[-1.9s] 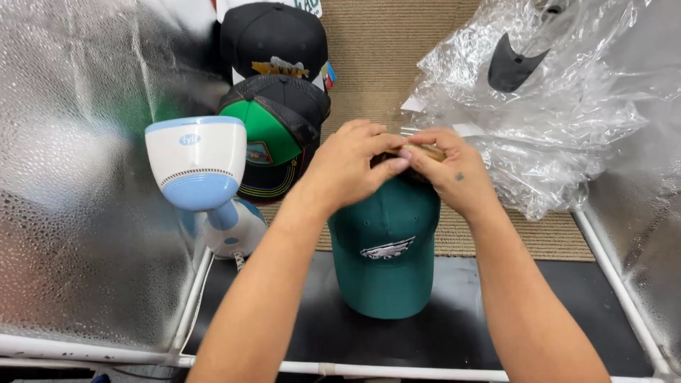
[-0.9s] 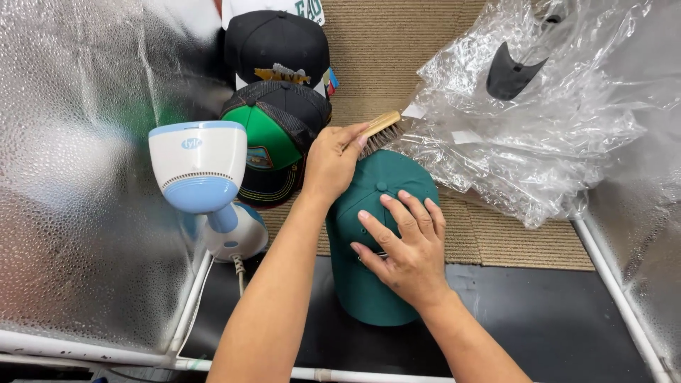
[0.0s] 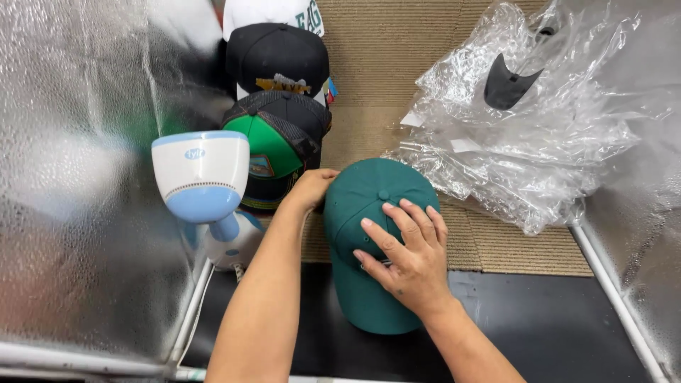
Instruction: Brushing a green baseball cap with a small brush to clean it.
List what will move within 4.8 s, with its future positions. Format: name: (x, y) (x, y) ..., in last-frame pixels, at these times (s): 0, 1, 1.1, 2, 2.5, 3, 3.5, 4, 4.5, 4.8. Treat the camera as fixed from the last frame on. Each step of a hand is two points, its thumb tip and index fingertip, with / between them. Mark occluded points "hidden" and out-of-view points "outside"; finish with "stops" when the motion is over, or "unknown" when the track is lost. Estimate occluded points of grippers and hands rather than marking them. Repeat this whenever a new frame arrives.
small wooden brush: hidden (315, 193) (317, 223) (328, 228) (318, 237) (318, 232) (331, 210) (355, 210) (317, 213) (355, 229)
left hand: (348, 177)/(349, 175) (319, 207)/(307, 185) (318, 231)/(312, 219) (340, 253)/(311, 229) (330, 254)/(301, 235) (331, 250)/(305, 233) (336, 240)/(316, 210) (362, 232)/(342, 205) (329, 227)/(307, 209) (361, 258)/(337, 224)
right hand: (357, 249)/(364, 222) (377, 236)/(382, 221) (389, 204)/(393, 205) (368, 158)/(364, 158) (366, 159)/(364, 158) (366, 160)/(364, 160) (368, 160)/(364, 159) (367, 159)/(364, 163) (376, 155)/(372, 156) (377, 156)/(374, 159)

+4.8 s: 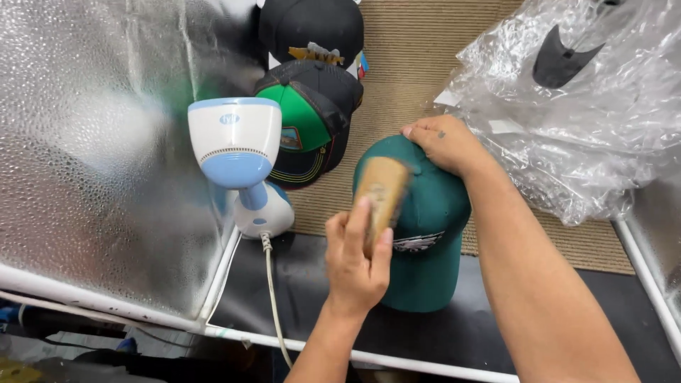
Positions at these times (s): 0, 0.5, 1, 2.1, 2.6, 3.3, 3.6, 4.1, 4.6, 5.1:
small wooden brush: (380, 202) (380, 183) (353, 144) hidden (339, 188) (395, 213) (443, 179) (438, 124) (415, 109) (383, 128)
left hand: (385, 231)/(362, 196) (379, 207)/(364, 174) (351, 153)/(344, 142) (346, 170)/(342, 173) (340, 197)/(336, 193) (382, 244)/(380, 210) (394, 209)/(363, 169) (420, 201)/(355, 171) (418, 205)/(356, 174) (420, 205)/(352, 176)
right hand: (405, 129)/(401, 134) (414, 131)/(401, 119) (411, 135)/(410, 135) (395, 229)/(424, 195) (398, 229)/(427, 197) (438, 240)/(456, 199) (453, 203)/(453, 183) (440, 120)/(444, 116) (418, 103)/(424, 105) (416, 139)/(429, 141)

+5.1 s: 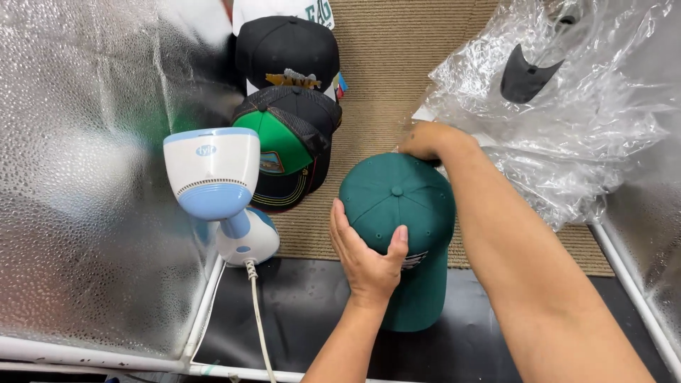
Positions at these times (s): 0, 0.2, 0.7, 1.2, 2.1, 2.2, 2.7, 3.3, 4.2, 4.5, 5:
small wooden brush: (364, 153) (350, 162) (418, 135) (412, 186) (396, 240) (467, 208) (395, 311) (443, 293) (448, 282) (411, 328) (354, 291)
left hand: (405, 227)/(337, 201) (407, 228)/(337, 203) (405, 226)/(350, 198) (361, 184)/(349, 199) (388, 159)/(384, 156) (388, 161)/(385, 156) (387, 158)/(384, 163) stops
right hand: (398, 160)/(411, 161) (338, 149)/(348, 155) (421, 127)/(425, 134) (424, 207)/(427, 177) (415, 267)/(431, 237) (466, 234)/(483, 209) (405, 337)/(402, 310) (447, 322)/(449, 287) (450, 301)/(457, 282) (423, 341)/(416, 307) (366, 313)/(366, 276)

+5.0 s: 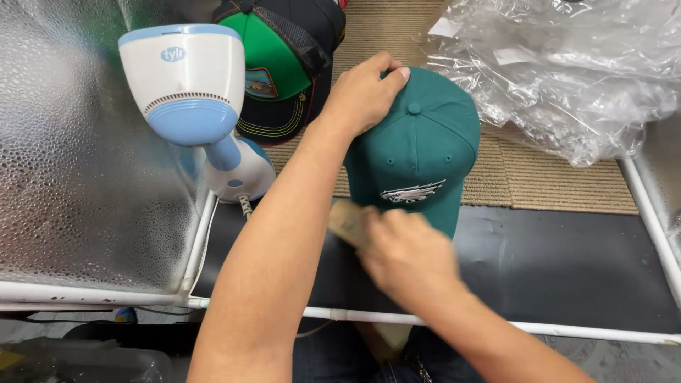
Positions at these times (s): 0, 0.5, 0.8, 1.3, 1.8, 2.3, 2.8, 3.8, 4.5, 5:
small wooden brush: (356, 227) (361, 258) (371, 281) (481, 199) (479, 195) (516, 162) (416, 211) (408, 219) (499, 181) (433, 211)
left hand: (403, 70)/(401, 76) (400, 67)/(399, 72) (401, 68)/(402, 75) (401, 70)/(400, 74) (404, 70)/(403, 72) (405, 68)/(404, 69) (405, 70)/(402, 69) (405, 69)/(403, 71) (405, 67)/(402, 62) (405, 68)/(402, 63)
right hand: (369, 249)/(370, 211) (368, 279)/(358, 249) (380, 301)/(366, 261) (496, 210)/(492, 182) (492, 203)/(490, 179) (515, 180)/(551, 151) (431, 218)/(427, 197) (426, 233)/(420, 215) (507, 203)/(526, 168) (450, 215)/(445, 196)

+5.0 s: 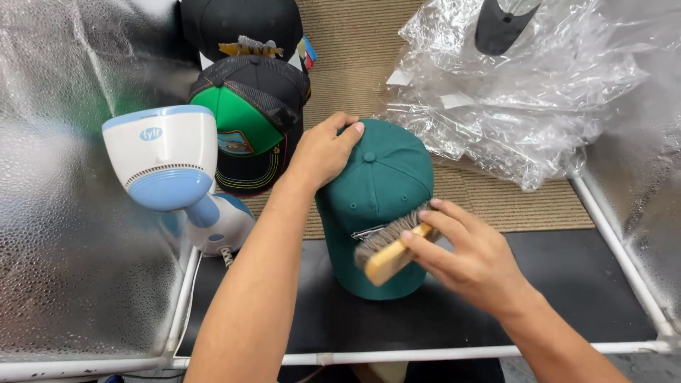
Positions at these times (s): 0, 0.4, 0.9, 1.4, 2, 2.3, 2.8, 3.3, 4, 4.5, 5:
small wooden brush: (396, 249) (407, 188) (450, 180) (447, 194) (404, 167) (385, 146) (378, 130) (424, 122) (439, 168) (386, 139) (398, 151)
left hand: (359, 124)/(358, 119) (359, 125)/(358, 120) (361, 126)/(358, 120) (362, 123)/(359, 119) (360, 123)/(360, 119) (347, 120)/(354, 117) (333, 124)/(343, 128) (334, 124)/(344, 128) (335, 124)/(343, 128) (333, 125)/(340, 125) (334, 125)/(340, 123)
right hand: (413, 250)/(404, 235) (417, 217)/(432, 171) (456, 191)/(466, 161) (441, 187)/(439, 180) (413, 191)/(414, 153) (395, 165)/(387, 128) (385, 146)/(389, 131) (442, 128)/(439, 116) (446, 159)/(439, 156) (396, 150)/(401, 135) (416, 156)/(409, 143)

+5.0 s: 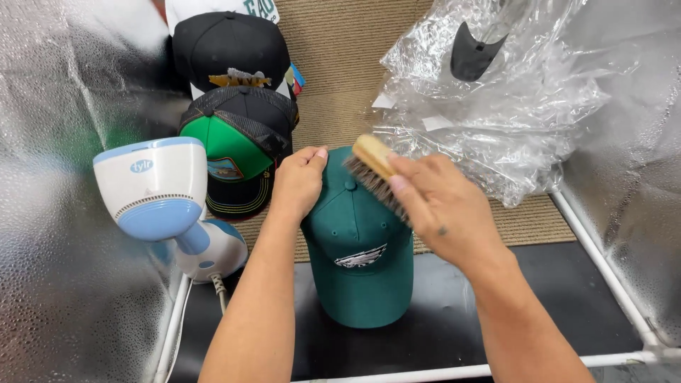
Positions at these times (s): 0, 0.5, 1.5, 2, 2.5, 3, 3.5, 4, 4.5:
small wooden brush: (380, 176) (397, 186) (376, 185) (394, 156) (398, 164) (400, 157) (425, 209) (396, 157) (396, 157)
right hand: (396, 181)/(390, 167) (415, 204)/(412, 176) (391, 196)/(390, 178) (398, 145)/(400, 152) (417, 161)/(407, 159) (406, 146)/(407, 151) (439, 206)/(434, 190) (405, 150)/(404, 149) (402, 148)/(401, 150)

